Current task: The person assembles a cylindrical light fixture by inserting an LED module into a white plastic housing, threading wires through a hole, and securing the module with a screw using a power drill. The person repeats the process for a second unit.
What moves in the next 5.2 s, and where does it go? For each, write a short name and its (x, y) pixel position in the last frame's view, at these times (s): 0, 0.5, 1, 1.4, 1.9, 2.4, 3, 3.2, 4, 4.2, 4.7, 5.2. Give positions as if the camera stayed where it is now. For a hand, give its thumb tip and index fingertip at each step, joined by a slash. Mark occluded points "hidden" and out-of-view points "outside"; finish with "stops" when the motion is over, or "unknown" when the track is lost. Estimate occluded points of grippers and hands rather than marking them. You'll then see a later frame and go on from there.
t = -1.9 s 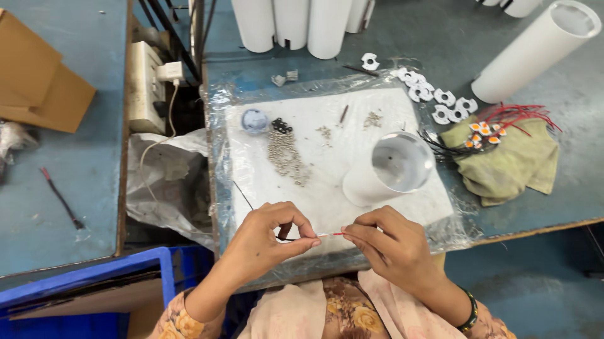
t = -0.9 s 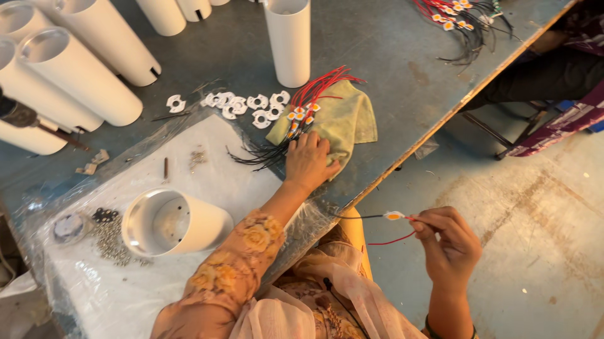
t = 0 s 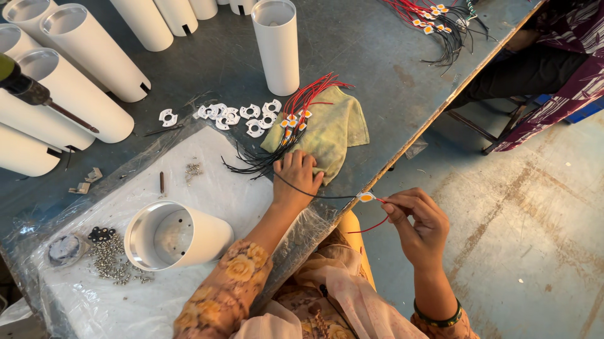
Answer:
LED module with red and black wires: (366, 197) (360, 190) (360, 199) (304, 195) (181, 186) (176, 231) (181, 224) (191, 205) (198, 192) (209, 208) (178, 218) (169, 209)
left hand: (322, 175)/(312, 165) (322, 201)/(317, 175) (284, 223)/(289, 197) (180, 232)/(192, 200) (133, 238)/(130, 217) (163, 243)/(153, 229) (177, 247)/(162, 228) (179, 245)/(163, 235) (185, 245)/(171, 228) (174, 258)/(149, 241) (173, 250)/(159, 246) (162, 225)/(144, 215)
right hand: (385, 206)/(387, 201) (379, 200)/(379, 197) (382, 201)/(380, 200) (332, 183)/(327, 180) (219, 174)/(204, 172) (196, 189)/(165, 189) (198, 192)/(179, 190) (202, 197)/(188, 189) (214, 183)/(204, 170) (215, 187)/(207, 176) (198, 193)/(187, 184) (190, 191)/(182, 183)

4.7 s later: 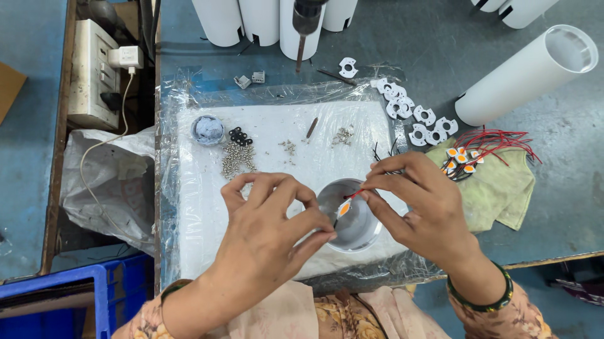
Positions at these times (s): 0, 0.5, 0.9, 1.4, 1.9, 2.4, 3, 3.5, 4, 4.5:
LED module with red and black wires: (344, 208) (343, 195) (340, 197) (336, 197) (353, 242) (395, 260) hidden hidden hidden (433, 253)
white cylindrical housing: (347, 216) (347, 216) (347, 216) (347, 216) (356, 229) (375, 253) (378, 256) (379, 256) (384, 249) (413, 243)
left hand: (328, 238)/(324, 229) (333, 209)/(329, 192) (345, 211)/(334, 193) (342, 212)/(327, 193) (351, 258)/(368, 229) (382, 273)/(407, 251) (372, 267)/(393, 242) (384, 280)/(395, 261) (380, 264)/(391, 242) (405, 267)/(437, 250)
right hand: (366, 192)/(369, 181) (363, 187)/(366, 177) (368, 185)/(368, 176) (361, 243)/(380, 156) (334, 261)/(371, 189) (344, 271)/(394, 214) (340, 267)/(402, 222) (345, 270)/(398, 219) (349, 260)/(399, 210) (367, 243)/(439, 210)

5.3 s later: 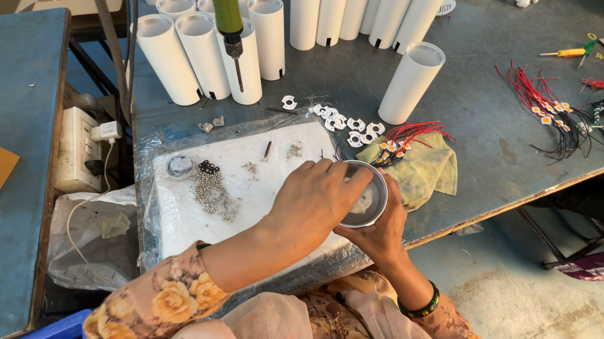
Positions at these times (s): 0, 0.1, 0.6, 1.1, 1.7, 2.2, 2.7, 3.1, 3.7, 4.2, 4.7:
LED module with red and black wires: hidden hidden hidden hidden hidden hidden (335, 215) (324, 226) stops
white cylindrical housing: (357, 195) (358, 197) (359, 206) (357, 205) (353, 204) (351, 207) (346, 219) (333, 231) (332, 236) (330, 234) (325, 235)
left hand: (342, 200)/(361, 175) (345, 205)/(364, 180) (339, 219)/(350, 203) (343, 216)/(363, 188) (346, 216)/(362, 183) (345, 220)/(355, 193) (315, 271)/(329, 226) (302, 257)/(307, 241) (306, 242)/(308, 244) (304, 246)/(310, 242) (303, 248)/(310, 240)
right hand: (329, 220)/(382, 174) (330, 223)/(384, 178) (330, 229)/(380, 182) (331, 226)/(377, 178) (333, 226)/(378, 179) (330, 231)/(374, 183) (321, 248)/(364, 188) (314, 261)/(336, 198) (317, 262)/(331, 202) stops

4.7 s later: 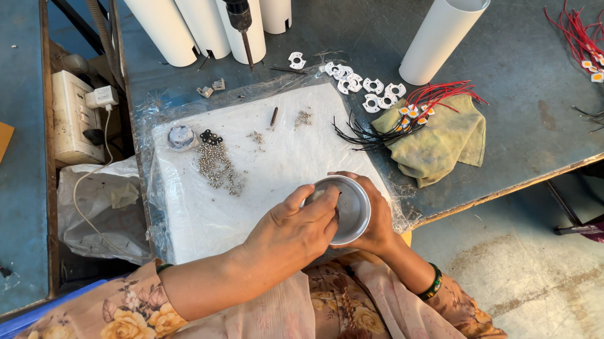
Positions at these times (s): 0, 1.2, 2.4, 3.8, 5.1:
LED module with red and black wires: (336, 207) (340, 228) (338, 214) (349, 206) (336, 210)
white cylindrical housing: (337, 211) (344, 235) (342, 218) (354, 206) (341, 212)
white plastic LED retaining ring: (297, 60) (297, 60) (301, 53) (293, 172) (345, 203)
left hand: (314, 225)/(321, 217) (412, 166)/(426, 155) (311, 63)/(310, 43) (292, 185)/(286, 164) (313, 267)/(333, 226)
right hand: (325, 237)/(343, 176) (328, 249)/(370, 208) (324, 236)/(360, 181) (335, 238)/(353, 190) (320, 236)/(353, 185)

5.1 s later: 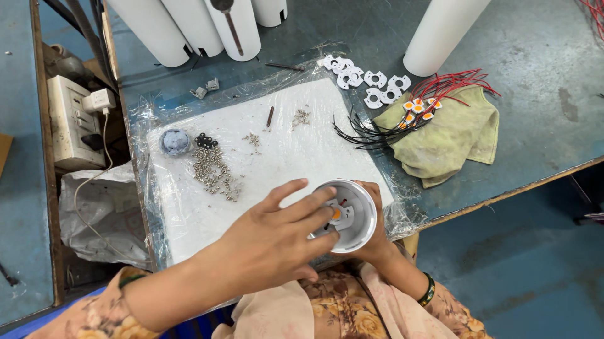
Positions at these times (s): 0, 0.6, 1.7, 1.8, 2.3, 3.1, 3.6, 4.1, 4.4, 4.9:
white cylindrical housing: (342, 217) (348, 220) (348, 223) (347, 223) (349, 228) (348, 223) (348, 225) stops
left hand: (310, 280)/(330, 237) (314, 239)/(323, 232) (318, 241)/(325, 218) (318, 241)/(322, 219) (321, 250)/(326, 232) (320, 242)/(328, 232) (312, 251)/(328, 233) (318, 245)/(321, 231) (321, 244)/(328, 229) (320, 244)/(326, 238)
right hand: (321, 241)/(353, 189) (323, 245)/(355, 187) (325, 241)/(357, 188) (326, 239)/(353, 188) (333, 233)/(359, 190) (328, 234)/(339, 193) (327, 236)/(338, 196) (327, 238)/(347, 189) (327, 242)/(355, 188) (328, 237)/(344, 190)

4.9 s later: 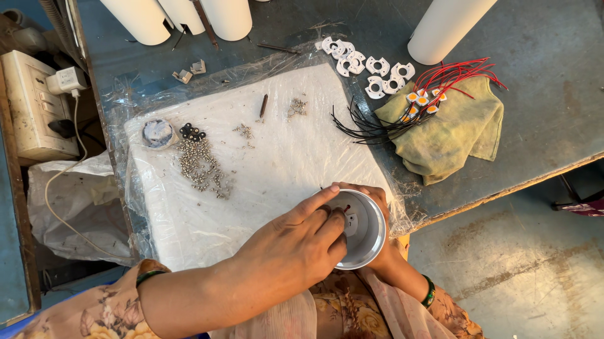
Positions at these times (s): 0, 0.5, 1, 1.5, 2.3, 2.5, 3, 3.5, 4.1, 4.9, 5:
white cylindrical housing: (348, 228) (347, 220) (358, 220) (373, 220) (377, 219) (379, 219) (393, 213) (383, 218) (361, 219) (334, 225) (335, 223)
left hand: (319, 248)/(325, 242) (330, 249)/(325, 248) (356, 256)/(346, 244) (373, 257)/(364, 232) (383, 254)/(374, 228) (386, 250)/(377, 225) (401, 232)/(390, 224) (391, 247)/(380, 225) (356, 267)/(353, 242) (317, 255)/(320, 247) (316, 253)/(320, 245)
right hand: (325, 236)/(343, 188) (338, 138)/(337, 128) (291, 132)/(287, 126) (270, 145)/(265, 139) (260, 166)/(249, 160) (261, 174)/(247, 169) (237, 160)/(219, 154) (276, 147)/(267, 143) (277, 151)/(274, 146) (346, 228)/(345, 224) (345, 223)/(345, 223)

